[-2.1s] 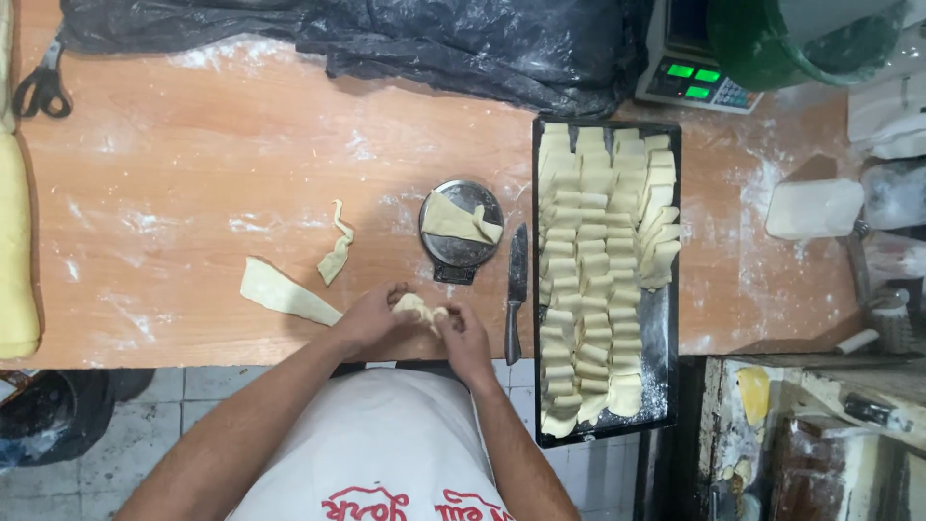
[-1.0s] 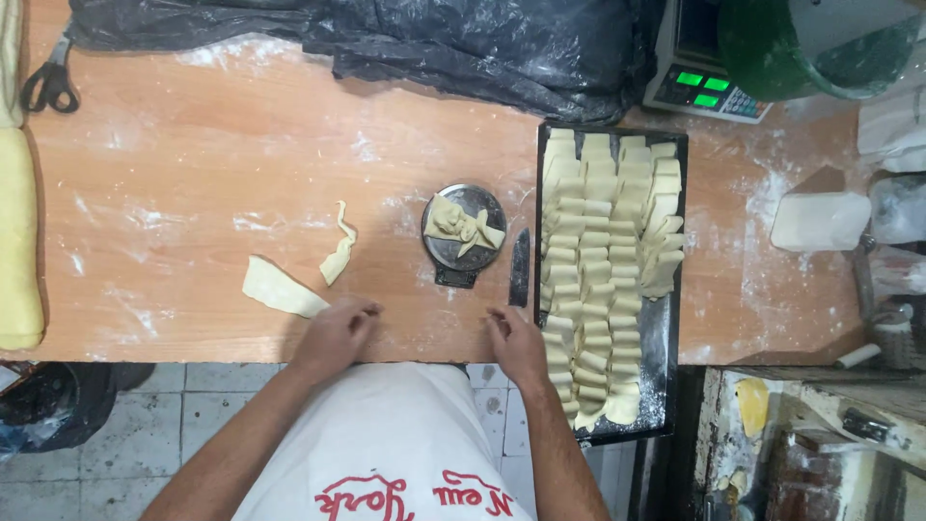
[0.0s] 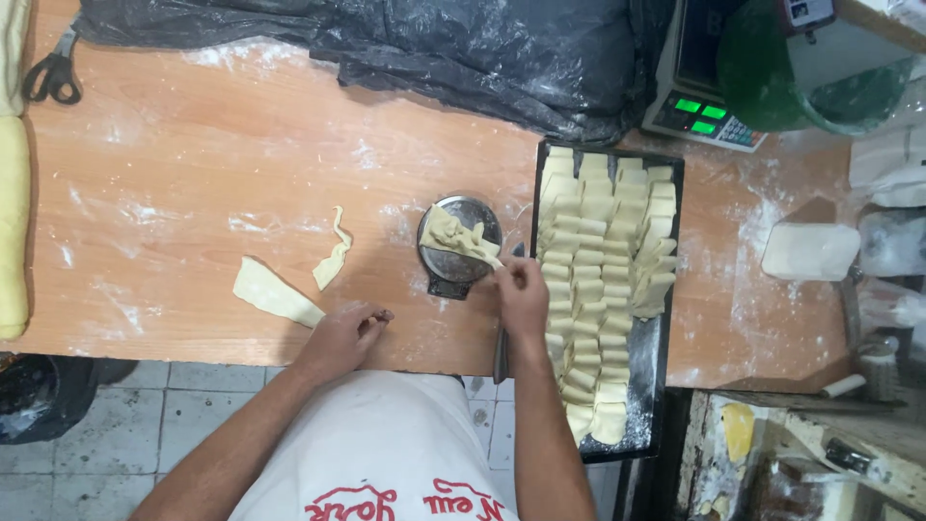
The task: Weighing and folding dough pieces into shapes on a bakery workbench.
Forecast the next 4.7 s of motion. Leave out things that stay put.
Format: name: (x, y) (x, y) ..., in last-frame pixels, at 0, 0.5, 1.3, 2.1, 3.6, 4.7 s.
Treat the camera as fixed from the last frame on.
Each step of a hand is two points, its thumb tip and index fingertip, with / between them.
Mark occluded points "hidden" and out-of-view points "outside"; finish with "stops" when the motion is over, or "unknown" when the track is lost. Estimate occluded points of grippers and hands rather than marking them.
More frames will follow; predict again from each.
small dough strip: (489, 256) (465, 347) (450, 362) (479, 285) (372, 309) (372, 309)
left hand: (378, 321)/(383, 318) (454, 350)/(449, 354) (437, 366)/(431, 370) (384, 405)/(388, 403) (398, 341)/(399, 331) (448, 248)/(459, 234)
right hand: (502, 268)/(505, 271) (481, 339)/(469, 341) (432, 377)/(438, 354) (468, 295)/(479, 271) (441, 354)/(439, 337) (487, 245)/(484, 233)

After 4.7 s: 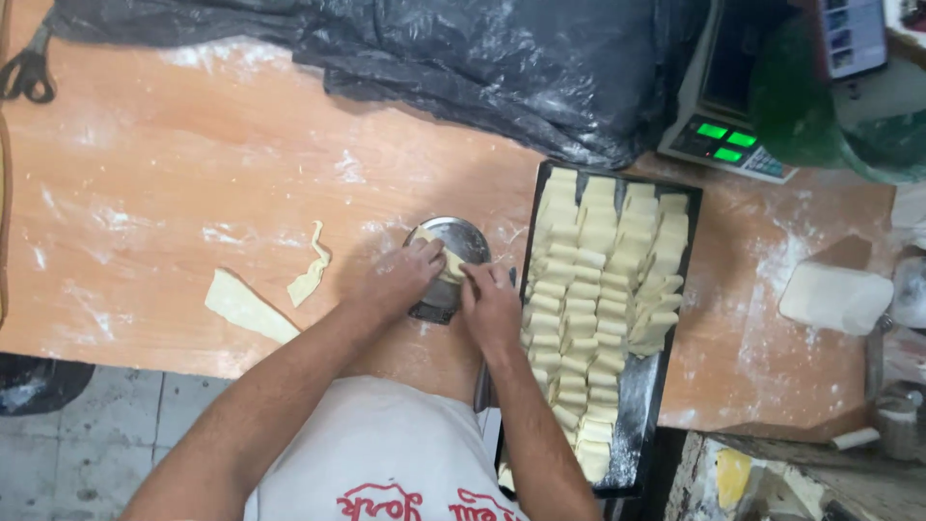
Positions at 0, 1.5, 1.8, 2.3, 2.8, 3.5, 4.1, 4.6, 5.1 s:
folded dough triangle: (443, 260) (438, 254) (430, 249) (437, 255) (440, 261) (419, 252) (434, 310) (452, 372) (498, 369)
left hand: (425, 277)/(439, 261) (422, 272)/(432, 246) (426, 282)/(442, 266) (447, 300)/(460, 269) (461, 301)/(473, 264) (407, 256)/(396, 230) (437, 275)/(444, 290) (476, 321)/(453, 323) (499, 386)/(492, 365)
right hand: (466, 279)/(464, 266) (458, 279)/(459, 262) (455, 278)/(458, 263) (485, 281)/(492, 273) (493, 293)/(493, 266) (428, 299)/(424, 262) (443, 328)/(438, 327) (465, 386)/(453, 386) (520, 407)/(512, 404)

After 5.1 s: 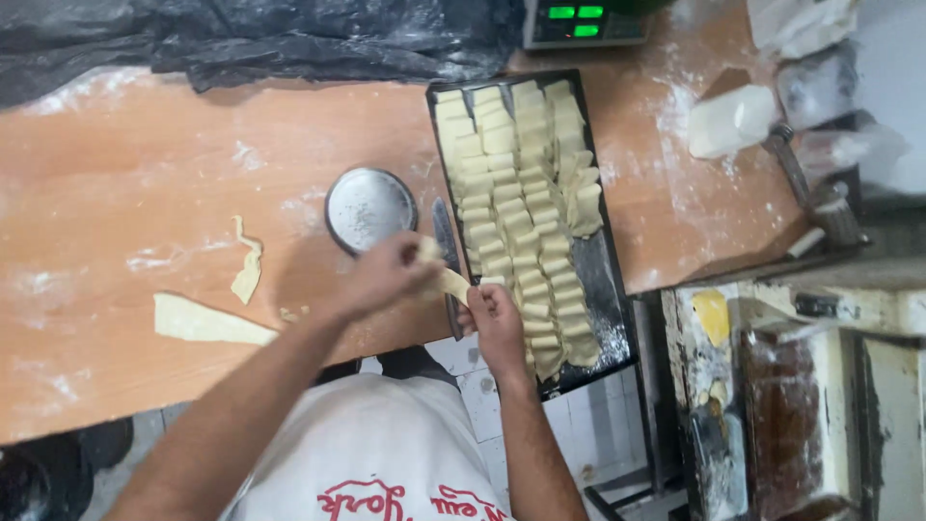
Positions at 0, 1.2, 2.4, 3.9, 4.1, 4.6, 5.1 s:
folded dough triangle: (444, 272) (591, 222) (590, 231) stops
long flat dough triangle: (205, 321) (205, 321) (294, 297) (368, 207) (357, 207) (366, 208) (366, 208)
small dough strip: (291, 314) (291, 314) (291, 314) (291, 314) (291, 314) (291, 314) (331, 308)
left hand: (434, 265)/(428, 258) (535, 248)/(539, 226) (234, 245)/(245, 247) (304, 228)/(315, 214) (271, 273)/(278, 258) (270, 322)/(274, 311) (250, 296)/(247, 286)
right hand: (472, 292)/(468, 296) (609, 227)/(617, 225) (280, 301)/(288, 304) (403, 203)/(393, 192) (378, 201)/(369, 185) (355, 349)/(355, 342) (313, 318)/(315, 307)

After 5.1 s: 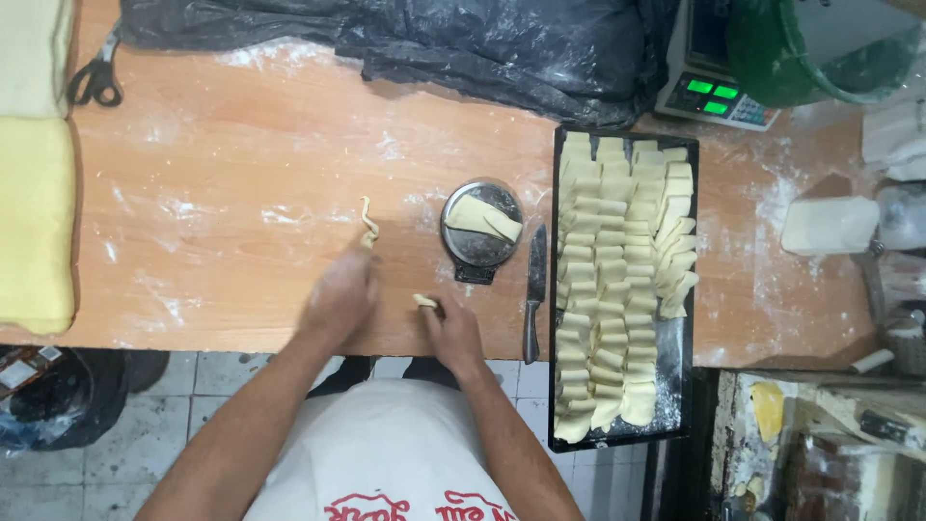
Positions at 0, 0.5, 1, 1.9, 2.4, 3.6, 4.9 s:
dough scrap with thin wavy tail: (368, 236) (448, 238) (475, 229) stops
small dough strip: (425, 301) (496, 290) (500, 256) (492, 241) stops
left hand: (374, 271)/(371, 261) (446, 243)/(442, 227) (438, 269)/(434, 256) (374, 315)/(379, 303) (401, 311)/(404, 299) (472, 271)/(471, 260) (466, 241)/(462, 213)
right hand: (423, 308)/(425, 298) (499, 293)/(501, 284) (510, 261)/(516, 245) (482, 333)/(483, 321) (511, 315)/(509, 305) (540, 276)/(535, 267) (536, 271)/(538, 256)

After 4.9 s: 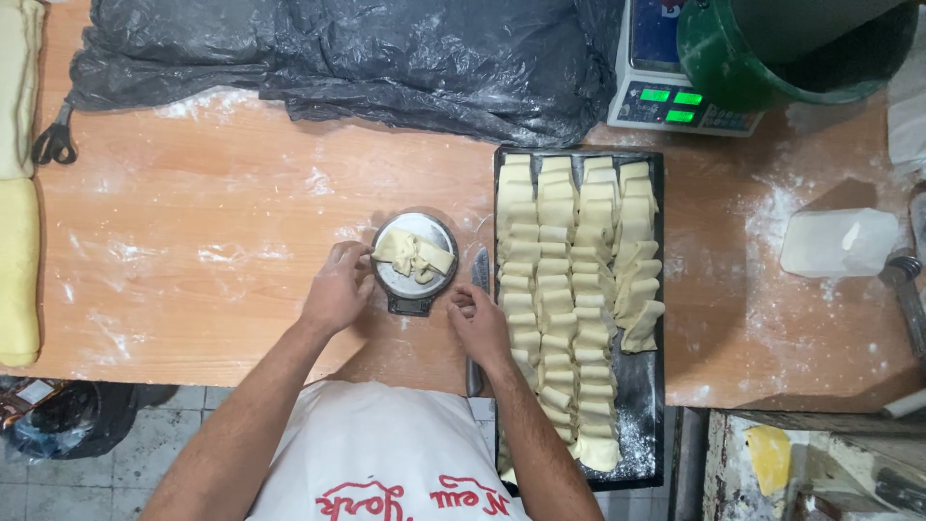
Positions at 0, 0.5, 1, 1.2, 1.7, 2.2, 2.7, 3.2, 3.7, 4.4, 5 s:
folded dough triangle: (642, 327) (642, 327) (642, 327) (642, 327) (642, 327) (642, 327) (642, 327) (642, 327) (642, 327) (627, 303) (396, 246)
long flat dough triangle: (412, 252) (423, 254) (420, 253) (420, 253) (414, 266) (306, 328) (296, 330) (276, 325) stops
left hand: (369, 280)/(366, 250) (392, 275)/(405, 211) (391, 256)/(400, 229) (391, 269)/(398, 233) (396, 270)/(394, 249) (289, 334)/(297, 313) (273, 328)/(270, 297) (370, 337)/(376, 304) (377, 331)/(383, 305) (361, 327)/(373, 305) (352, 327)/(360, 306)
right hand: (451, 307)/(459, 290) (443, 287)/(456, 259) (416, 283)/(436, 236) (417, 282)/(433, 235) (411, 278)/(426, 250) (307, 341)/(316, 322) (446, 344)/(454, 326) (655, 326)/(666, 291) (640, 331)/(649, 306) (610, 324)/(632, 314) (426, 277)/(413, 268)

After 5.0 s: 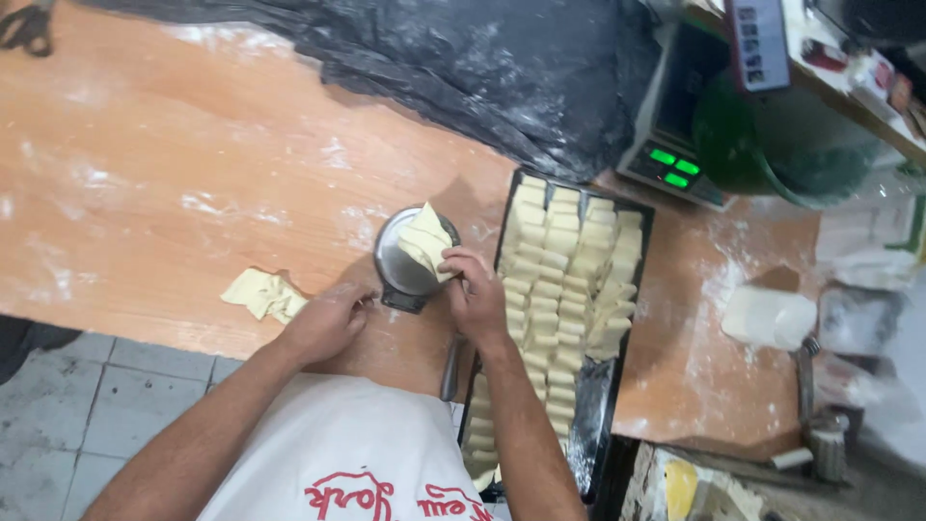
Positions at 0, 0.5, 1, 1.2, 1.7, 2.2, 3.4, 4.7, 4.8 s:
left hand: (361, 312)/(370, 292) (361, 311)/(368, 297) (374, 278)/(377, 270) (391, 261)/(391, 247) (409, 243)/(409, 238) (404, 245)/(401, 244) (390, 279)/(394, 272) (264, 300)/(255, 295) (262, 296)/(253, 293)
right hand: (454, 279)/(446, 268) (474, 323)/(467, 310) (470, 321)/(464, 312) (468, 313)/(464, 303) (419, 263)/(423, 246) (407, 251)/(409, 240) (408, 259)/(408, 233) (404, 364)/(403, 347) (406, 365)/(407, 346)

